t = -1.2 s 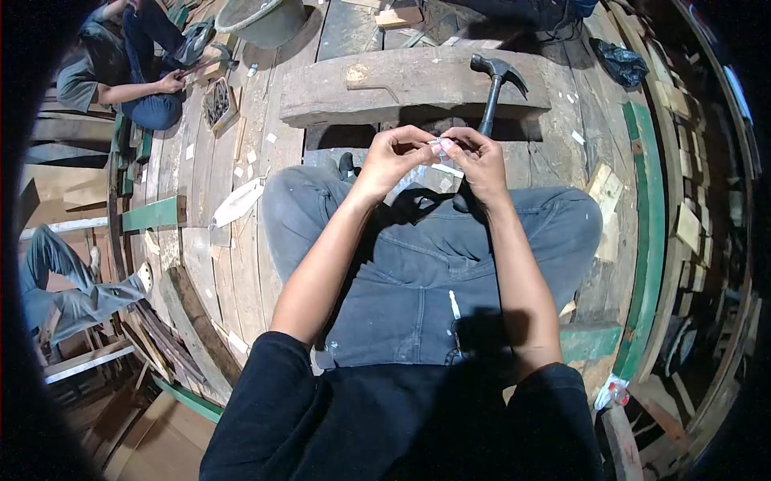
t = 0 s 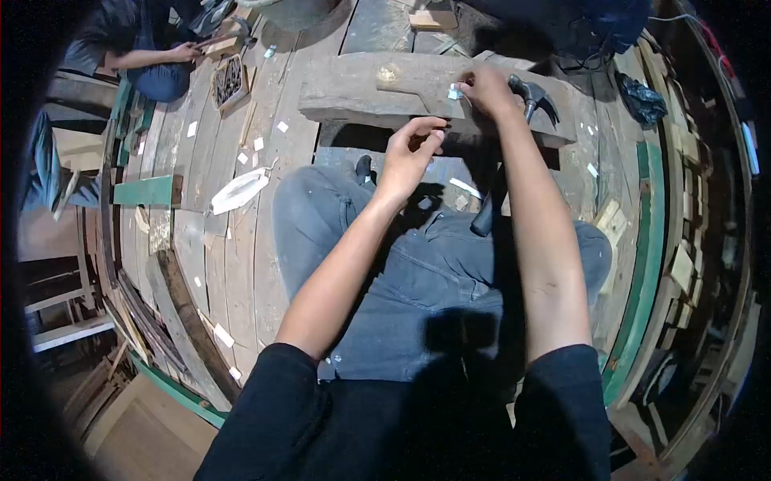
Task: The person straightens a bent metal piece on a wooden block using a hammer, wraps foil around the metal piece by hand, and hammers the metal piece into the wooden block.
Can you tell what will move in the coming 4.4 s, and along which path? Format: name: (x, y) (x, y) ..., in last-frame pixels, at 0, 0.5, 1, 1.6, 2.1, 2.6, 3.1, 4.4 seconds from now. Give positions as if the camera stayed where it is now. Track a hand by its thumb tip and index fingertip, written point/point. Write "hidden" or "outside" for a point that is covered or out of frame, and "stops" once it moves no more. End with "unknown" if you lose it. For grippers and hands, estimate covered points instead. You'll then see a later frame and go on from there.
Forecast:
black claw hammer: (511, 138) (512, 141) (496, 88) (487, 96) (488, 110) (478, 131) (469, 134) (487, 115)
left hand: (442, 134)/(446, 126) (437, 133)/(443, 125) (414, 120)/(421, 116) (414, 124)/(419, 119) stops
right hand: (456, 88)/(462, 79) (495, 152)/(496, 155) (497, 155)/(509, 113) (493, 157)/(502, 111) (501, 166)/(505, 121) (492, 187)/(493, 145) (489, 194)/(484, 146) (497, 177)/(502, 130)

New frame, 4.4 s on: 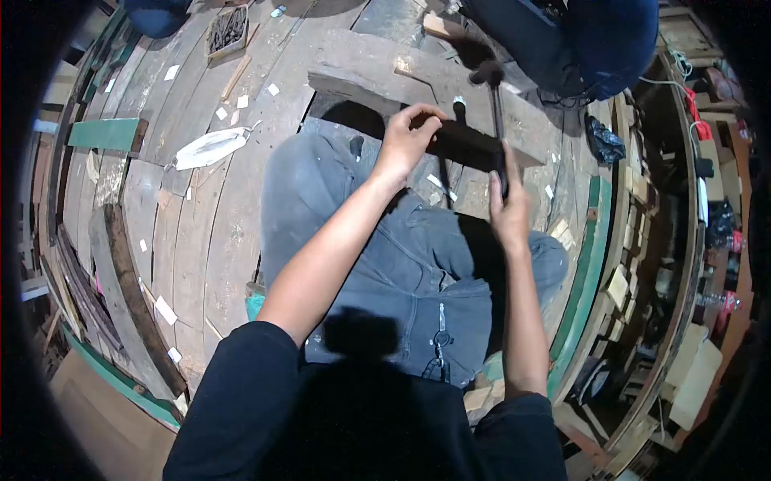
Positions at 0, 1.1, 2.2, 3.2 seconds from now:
black claw hammer: (499, 126) (505, 141) (511, 163) (518, 158)
left hand: (440, 121)/(446, 118) (441, 124)/(446, 123) (464, 124)/(467, 113) (448, 109)/(464, 100)
right hand: (494, 179)/(508, 142) (499, 188)/(515, 155) (502, 184)/(513, 168) (517, 177)/(517, 177)

